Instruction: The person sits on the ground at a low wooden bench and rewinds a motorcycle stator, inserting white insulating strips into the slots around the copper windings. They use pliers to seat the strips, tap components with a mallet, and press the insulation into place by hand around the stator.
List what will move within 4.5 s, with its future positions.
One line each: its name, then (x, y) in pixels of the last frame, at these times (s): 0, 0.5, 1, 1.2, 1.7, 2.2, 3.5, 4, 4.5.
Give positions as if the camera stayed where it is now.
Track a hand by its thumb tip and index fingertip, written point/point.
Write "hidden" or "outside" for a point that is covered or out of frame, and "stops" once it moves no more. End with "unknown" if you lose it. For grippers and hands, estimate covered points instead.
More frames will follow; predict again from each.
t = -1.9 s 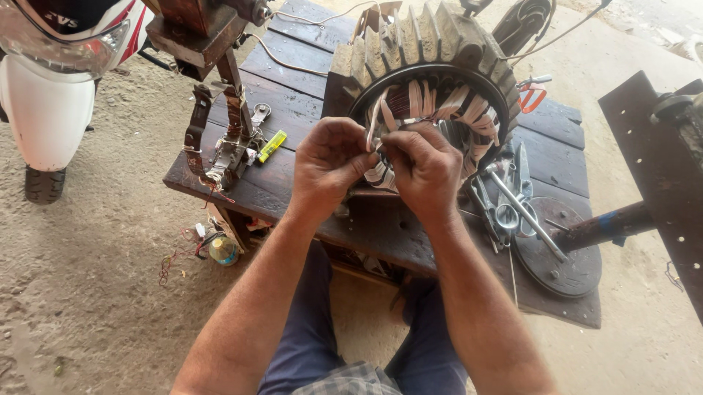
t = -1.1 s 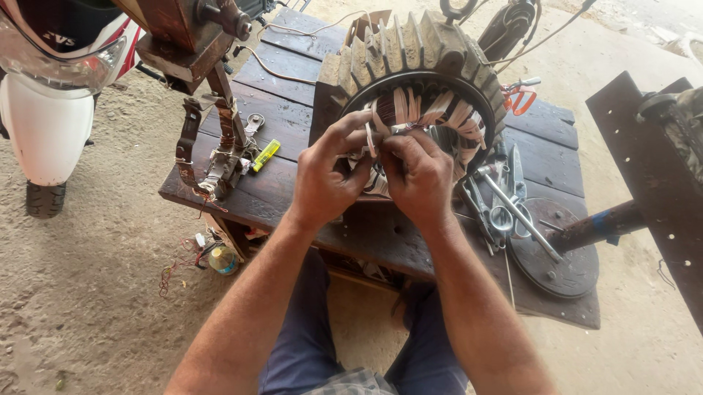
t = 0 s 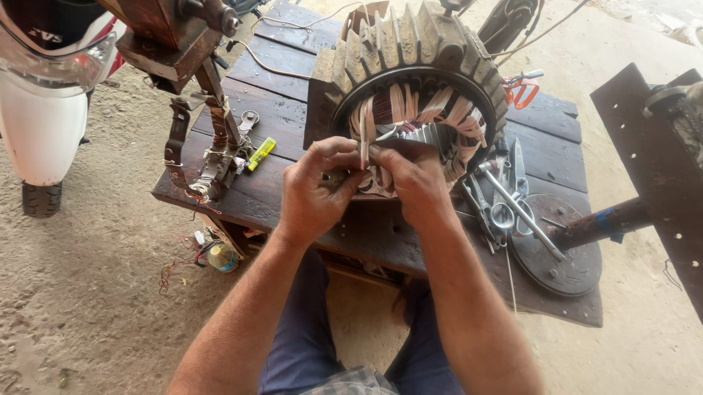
white cotton insulating tape: (364, 148) (369, 147) (364, 140) (368, 145) (362, 142) (369, 141) (368, 136) (364, 137) (400, 145)
left hand: (366, 171)/(352, 144) (366, 171)/(360, 148) (360, 153)/(353, 120) (364, 152)/(365, 124) (359, 151)/(355, 138) (365, 152)/(357, 137) (359, 153)/(369, 138) (361, 150)/(363, 136) (367, 133)/(361, 133)
right hand: (380, 150)/(370, 154) (378, 148)/(373, 145) (379, 145)/(371, 144) (376, 144)/(371, 148) (386, 146)/(377, 148) (387, 147)/(377, 154) (379, 151)/(381, 150) (380, 151)/(383, 148) (391, 190)/(403, 149)

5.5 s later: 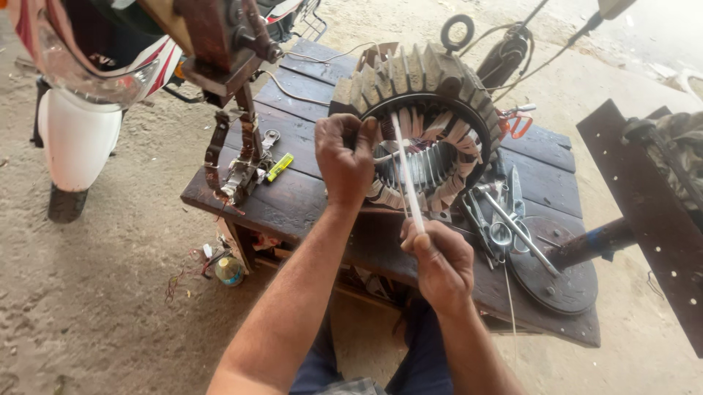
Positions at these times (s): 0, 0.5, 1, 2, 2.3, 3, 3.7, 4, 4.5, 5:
white cotton insulating tape: (411, 192) (415, 196) (428, 193) (433, 206) (364, 215) (369, 216) (365, 214) (367, 215) (369, 217) (384, 204)
left hand: (375, 120)/(363, 128) (385, 142)/(372, 123) (382, 181)/(389, 178) (393, 194)/(395, 174) (386, 195)/(393, 174) (388, 189)/(392, 170) (386, 188)/(393, 176) (387, 190)/(393, 180) (387, 191)/(393, 178) (390, 172)/(397, 173)
right hand: (429, 237)/(409, 240) (433, 250)/(414, 261) (447, 237)/(427, 239) (462, 187)/(440, 174) (414, 181)/(404, 175) (393, 180)/(387, 179) (392, 185)/(384, 186) (394, 187)/(385, 189) (396, 189)/(385, 190) (402, 188)/(390, 185)

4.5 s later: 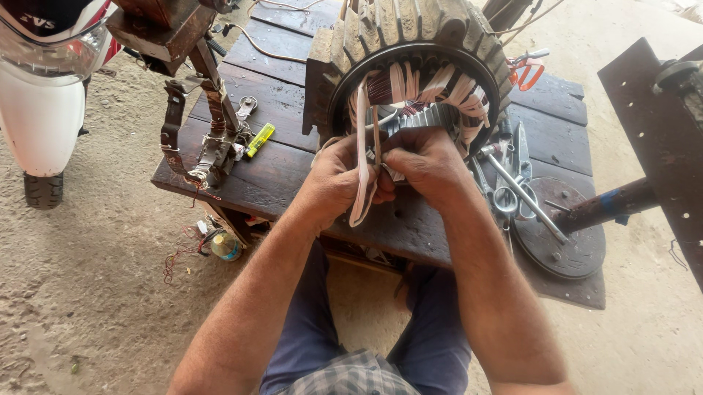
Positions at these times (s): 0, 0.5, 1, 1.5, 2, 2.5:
white cotton insulating tape: (361, 189) (377, 174) (372, 175) (346, 177) (376, 150) (373, 149)
left hand: (380, 159)/(387, 143) (383, 136)/(390, 137) (380, 143)/(385, 148) (371, 154)/(384, 157) (368, 139)/(374, 119) (371, 128)/(374, 118)
right hand: (390, 156)/(378, 157) (397, 155)/(383, 151) (401, 132)/(390, 138) (386, 130)/(373, 135) (379, 150)/(377, 148) (397, 137)/(394, 133)

